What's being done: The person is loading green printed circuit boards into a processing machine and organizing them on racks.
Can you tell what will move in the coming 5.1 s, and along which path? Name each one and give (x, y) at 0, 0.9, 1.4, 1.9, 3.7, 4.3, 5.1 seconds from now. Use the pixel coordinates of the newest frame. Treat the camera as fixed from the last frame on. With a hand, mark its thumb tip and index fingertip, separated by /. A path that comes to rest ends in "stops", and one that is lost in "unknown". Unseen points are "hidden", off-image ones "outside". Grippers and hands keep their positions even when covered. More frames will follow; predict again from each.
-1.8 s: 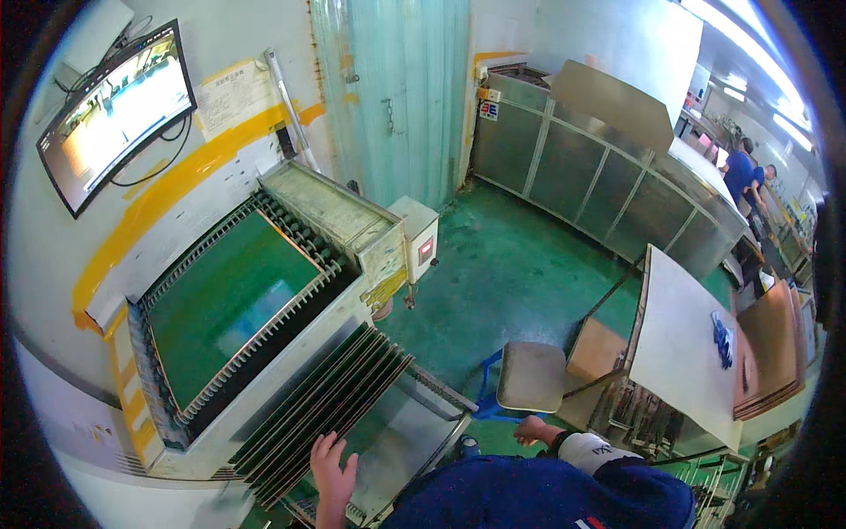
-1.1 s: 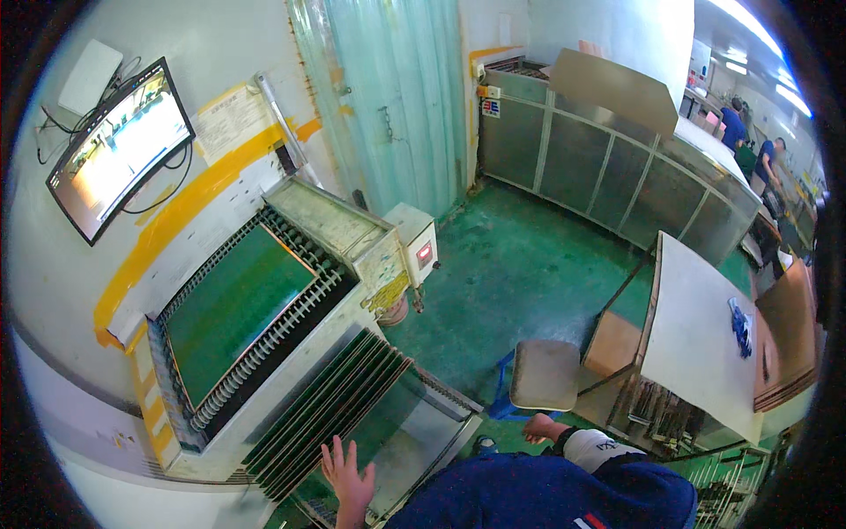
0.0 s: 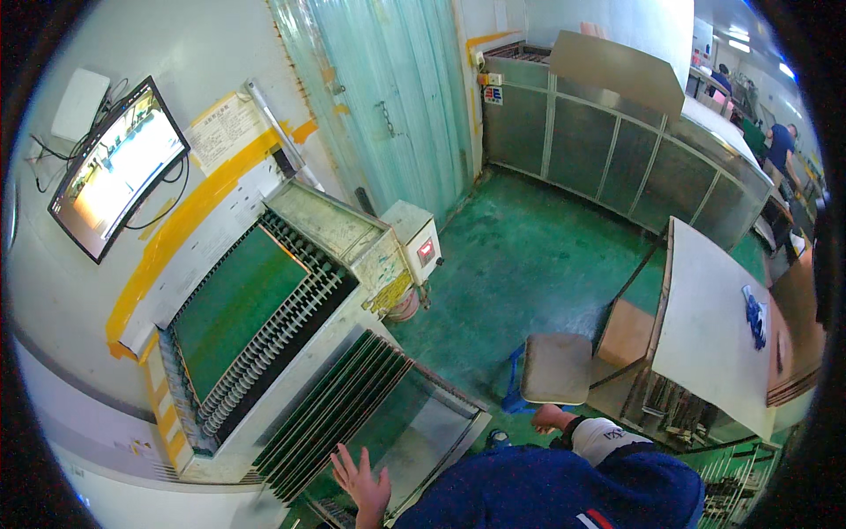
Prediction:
left hand: (386, 473)/(365, 453) (361, 457)/(349, 448) (364, 445)/(357, 443) (361, 454)/(355, 455) stops

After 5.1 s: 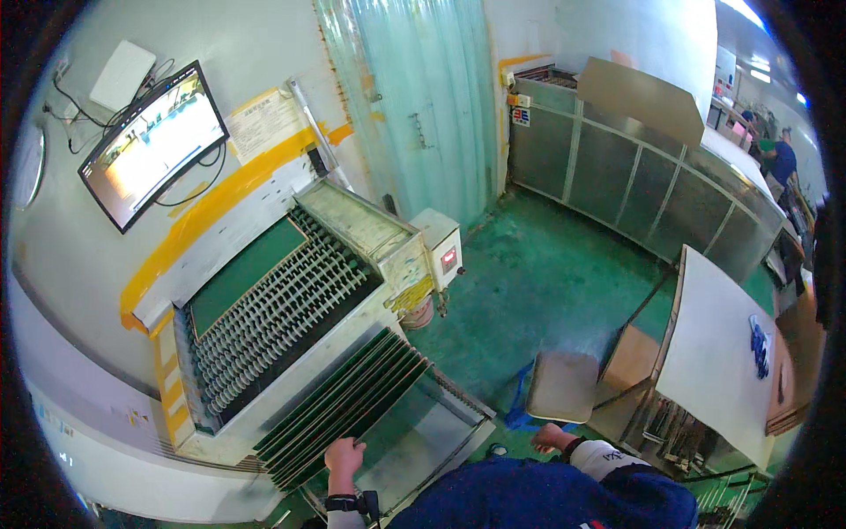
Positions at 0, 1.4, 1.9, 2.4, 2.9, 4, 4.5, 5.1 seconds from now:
green printed circuit board: (364, 426) (284, 355) (259, 355) (250, 360) (252, 338) (260, 286) stops
left hand: (364, 447)/(355, 448) (205, 443)/(196, 430) (248, 434)/(246, 423) (281, 397)/(284, 392) (292, 368)/(312, 366) (366, 445)/(353, 430) (386, 464)/(367, 442) (368, 451)/(355, 437)
right hand: (531, 443)/(534, 447) (527, 429)/(532, 433) (528, 423)/(534, 426) (542, 423)/(541, 428) (541, 425)/(546, 430) (540, 433)/(541, 435) (537, 425)/(539, 429) (533, 430)/(539, 434)

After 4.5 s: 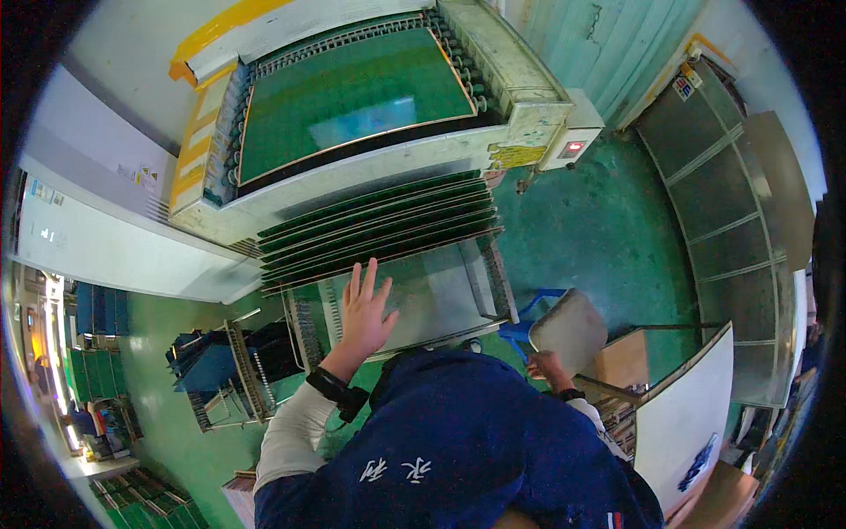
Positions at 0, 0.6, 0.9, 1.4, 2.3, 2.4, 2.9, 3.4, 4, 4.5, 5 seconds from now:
left hand: (394, 313)/(389, 281) (382, 290)/(377, 268) (375, 279)/(365, 271) (378, 276)/(369, 268) stops

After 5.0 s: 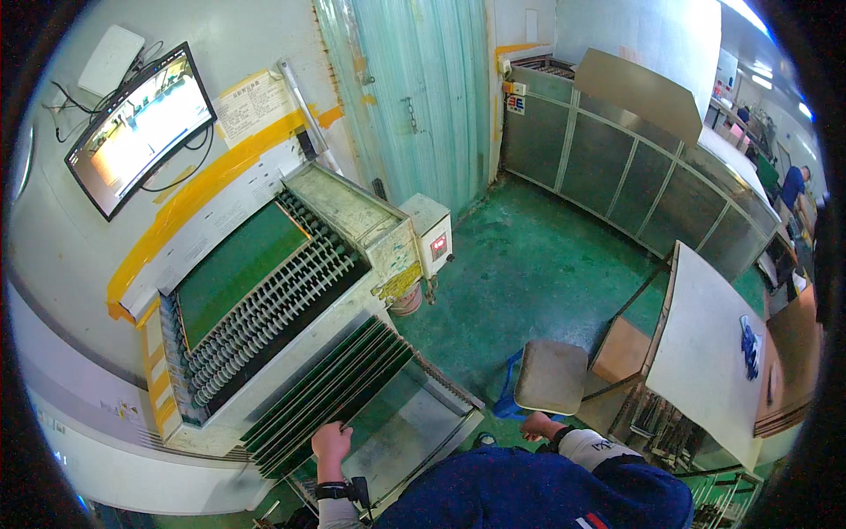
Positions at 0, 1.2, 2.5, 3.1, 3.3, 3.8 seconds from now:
green printed circuit board: (348, 414) (325, 402) (272, 349) (273, 331) (273, 327) (270, 325)
left hand: (350, 430)/(341, 430) (289, 434)/(276, 432) (274, 399)/(276, 389) (283, 374)/(290, 366) (284, 368)/(290, 360) (281, 363)/(287, 356)

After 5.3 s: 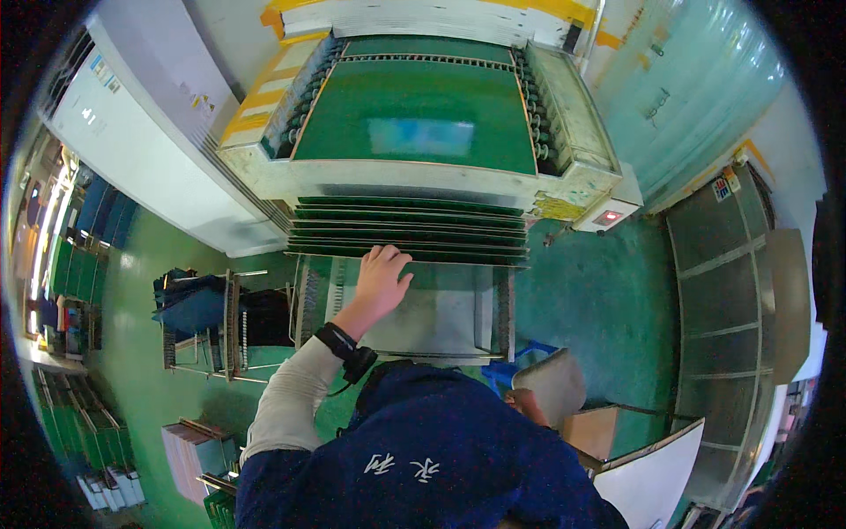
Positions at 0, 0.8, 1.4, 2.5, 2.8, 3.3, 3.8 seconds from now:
right hand: (507, 397)/(506, 399) (504, 402)/(501, 402) (499, 394)/(496, 401) stops

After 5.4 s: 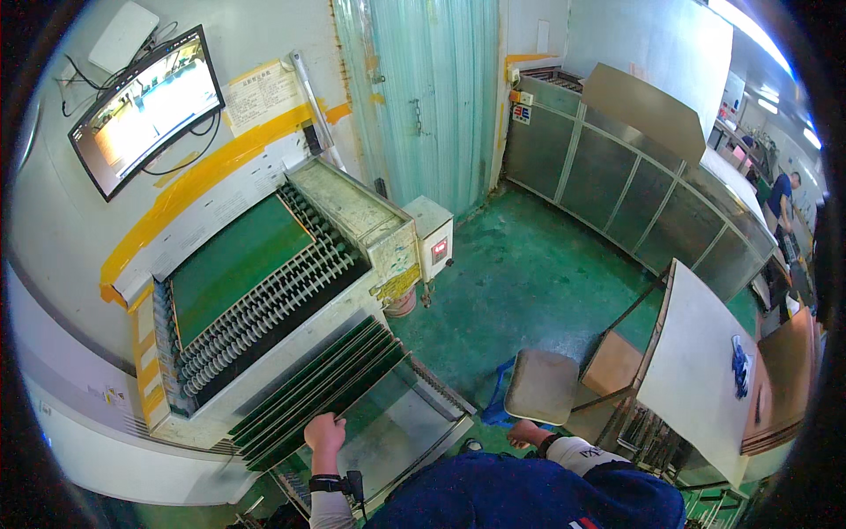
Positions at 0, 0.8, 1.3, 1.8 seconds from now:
right hand: (503, 438)/(509, 441) (500, 437)/(507, 442) (504, 439)/(509, 443) (470, 363)/(472, 363)

